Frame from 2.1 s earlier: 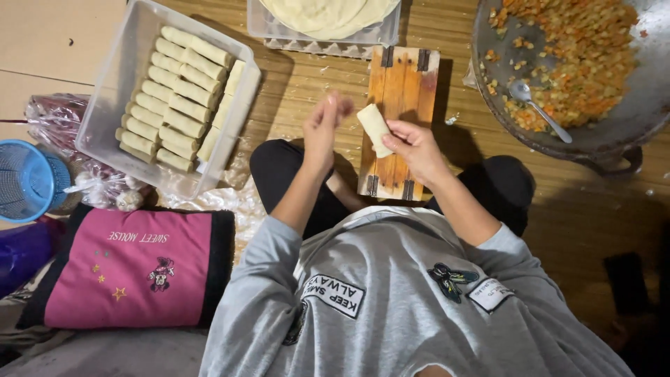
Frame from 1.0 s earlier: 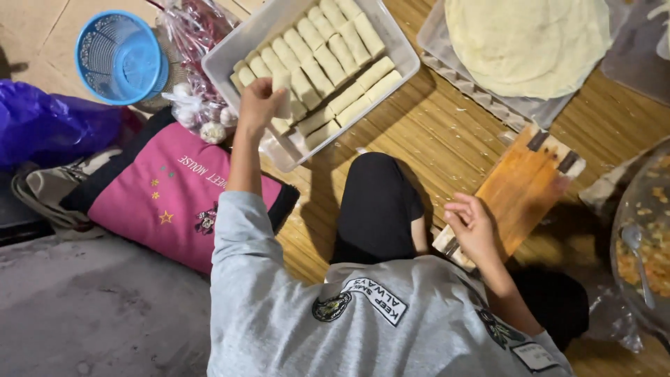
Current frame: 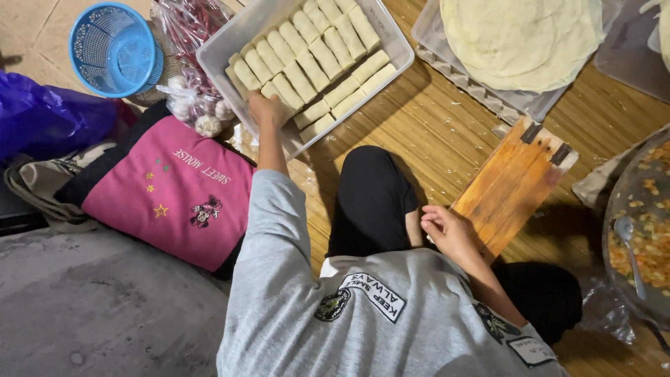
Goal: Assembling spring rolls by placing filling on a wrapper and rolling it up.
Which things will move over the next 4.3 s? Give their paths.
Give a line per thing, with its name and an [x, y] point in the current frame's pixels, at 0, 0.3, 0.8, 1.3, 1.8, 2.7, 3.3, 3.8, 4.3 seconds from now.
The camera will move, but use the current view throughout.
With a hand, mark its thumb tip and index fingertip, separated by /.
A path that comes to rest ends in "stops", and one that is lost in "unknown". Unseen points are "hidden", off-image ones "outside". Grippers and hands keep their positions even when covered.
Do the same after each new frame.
thin round spring roll wrapper: hidden hidden outside outside outside [575, 49] [532, 180] [491, 226] [502, 217]
left hand: [272, 96]/[259, 93] [266, 91]/[262, 92] [458, 142]/[468, 133] [455, 131]/[464, 121] [456, 128]/[462, 118] [558, 78]/[563, 70] [557, 163]/[537, 168] [481, 233]/[487, 214] [463, 160]/[475, 182]
right hand: [423, 225]/[423, 210] [428, 218]/[427, 206] [519, 32]/[519, 38] [508, 2]/[524, 3] [516, 4]/[523, 7] [619, 67]/[640, 53] [577, 194]/[570, 196] [497, 225]/[502, 215] [566, 212]/[555, 211]

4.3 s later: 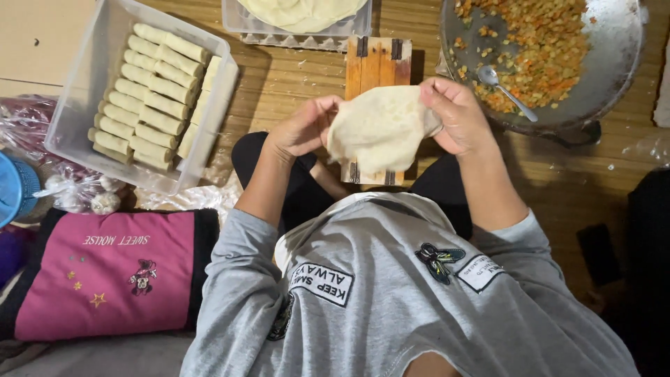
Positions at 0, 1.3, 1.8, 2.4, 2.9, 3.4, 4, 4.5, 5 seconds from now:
thin round spring roll wrapper: [381, 128] [370, 110] [376, 143] [385, 58] [379, 95] [382, 108] [390, 101] stops
left hand: [313, 100]/[346, 112] [347, 103]/[349, 87] [346, 135]/[350, 133] [353, 76]/[364, 50] [357, 131]/[359, 107] [365, 150]/[355, 118] [380, 64]/[382, 60] [373, 53]/[377, 51] [384, 60]/[376, 54]
right hand: [424, 90]/[419, 95] [398, 105]/[401, 99] [408, 136]/[401, 128] [408, 71]/[404, 65] [402, 122]/[396, 110] [413, 140]/[410, 117] [397, 141]/[390, 136] [397, 137]/[393, 130] [395, 64]/[394, 66]

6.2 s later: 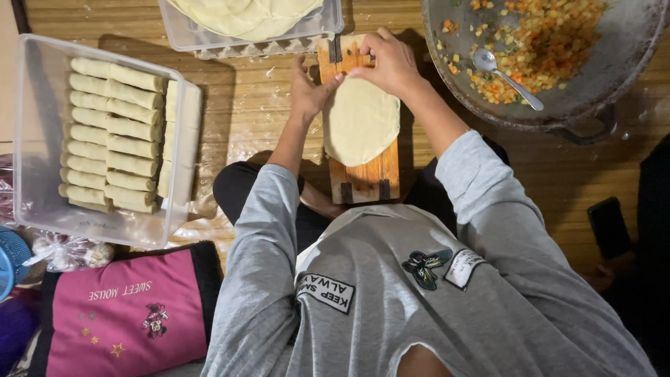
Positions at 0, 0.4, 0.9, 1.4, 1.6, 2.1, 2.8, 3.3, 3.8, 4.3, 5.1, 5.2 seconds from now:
metal spoon: [507, 79] [507, 79] [507, 79] [502, 86] [500, 81] [500, 88] outside [516, 33] [474, 37] [479, 49] [472, 66] [468, 68]
spoonful of vegetable filling: hidden hidden hidden hidden hidden hidden hidden hidden [450, 14] [447, 34] [444, 51] [442, 54]
left hand: [341, 78]/[303, 56] [346, 77]/[302, 61] [348, 117]/[326, 89] [385, 202]/[382, 171] [373, 193]/[366, 163] [376, 199]/[375, 172] [375, 192]/[373, 167] [374, 188]/[372, 166] [373, 188]/[371, 166] [371, 190]/[370, 170] stops
right hand: [356, 74]/[367, 56] [360, 73]/[373, 47] [386, 135]/[381, 134] [502, 88]/[502, 84] [508, 92]/[510, 91] [497, 97]/[500, 95] outside [519, 52]/[512, 49] [477, 45]/[471, 40] [486, 59]/[480, 52] [476, 74]/[471, 68] [476, 76]/[469, 71]

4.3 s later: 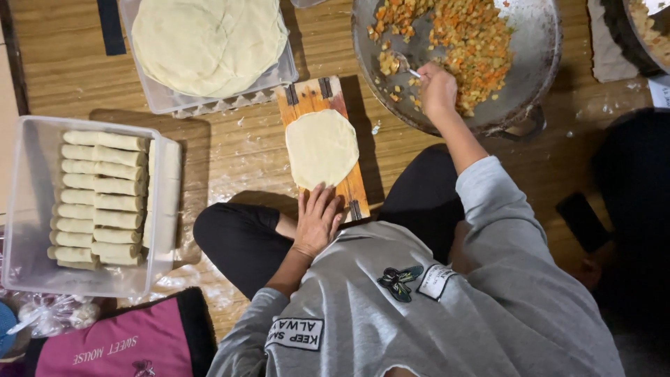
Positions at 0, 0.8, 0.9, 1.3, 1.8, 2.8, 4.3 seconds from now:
metal spoon: [415, 72] [409, 88] [408, 90] [415, 92] [413, 99] [342, 165] [426, 108]
spoonful of vegetable filling: [388, 63] [386, 79] [386, 81] [392, 80] [389, 87] hidden [320, 175]
left hand: [341, 214]/[338, 195] [342, 218]/[338, 198] [342, 218]/[337, 198] [342, 217]/[337, 198] [343, 217]/[337, 199] [337, 168]/[329, 159] [316, 186]/[314, 168]
right hand: [428, 80]/[421, 74] [419, 94]/[413, 89] [421, 96]/[414, 92] [427, 100]/[423, 96] [423, 106]/[417, 103] [355, 164]/[353, 163] [324, 180]/[317, 170]

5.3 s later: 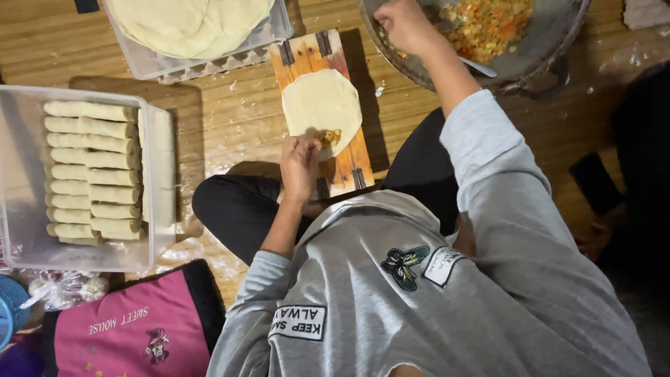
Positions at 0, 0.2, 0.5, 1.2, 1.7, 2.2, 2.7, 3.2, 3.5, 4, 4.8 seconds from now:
thin round spring roll wrapper: [321, 112] [321, 112] [321, 112] [321, 112] [321, 112] [321, 112] [321, 112] [320, 105] [318, 105] [318, 103] [317, 99]
pinch of vegetable filling: hidden hidden [382, 30] [336, 103] [321, 129] hidden hidden hidden hidden hidden hidden
left hand: [316, 150]/[317, 145] [312, 148]/[311, 145] [309, 149]/[308, 146] [305, 158]/[303, 152] [301, 155]/[302, 148] [313, 145]/[313, 126] [306, 145]/[309, 136] [338, 148]/[338, 148] [332, 144]/[332, 140] [316, 144]/[313, 138] [307, 123]/[307, 113]
right hand: [388, 22]/[380, 19] [393, 31]/[382, 27] [382, 27]/[382, 26] [339, 92]/[332, 91] [324, 126]/[319, 129] [330, 139]/[322, 126] [337, 125]/[335, 124] [343, 125]/[334, 121] [340, 141]/[335, 133] [333, 137]/[336, 134] [336, 118]/[337, 106]

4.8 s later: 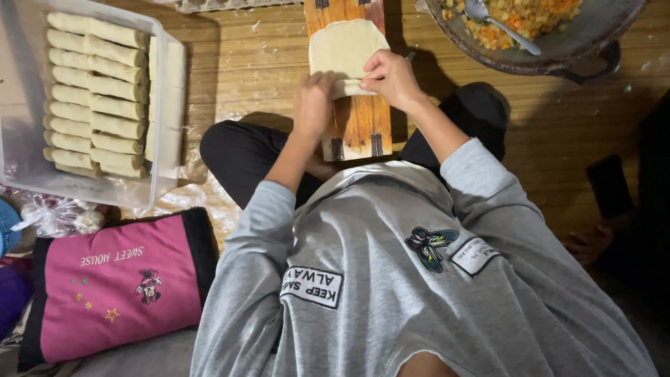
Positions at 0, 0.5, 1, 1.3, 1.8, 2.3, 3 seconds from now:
thin round spring roll wrapper: [348, 61] [348, 61] [349, 60] [347, 61] [338, 61] [327, 62] [335, 60]
left hand: [333, 87]/[336, 74] [370, 121]/[361, 87] [368, 119]/[362, 85] [369, 116]/[369, 90] [363, 116]/[363, 88] [344, 108]/[353, 74] [329, 97]/[318, 94]
right hand: [365, 86]/[368, 72] [368, 83]/[366, 68] [370, 83]/[367, 70] [383, 91]/[389, 72] [366, 129]/[381, 103] [361, 138]/[374, 112] [337, 96]/[337, 95]

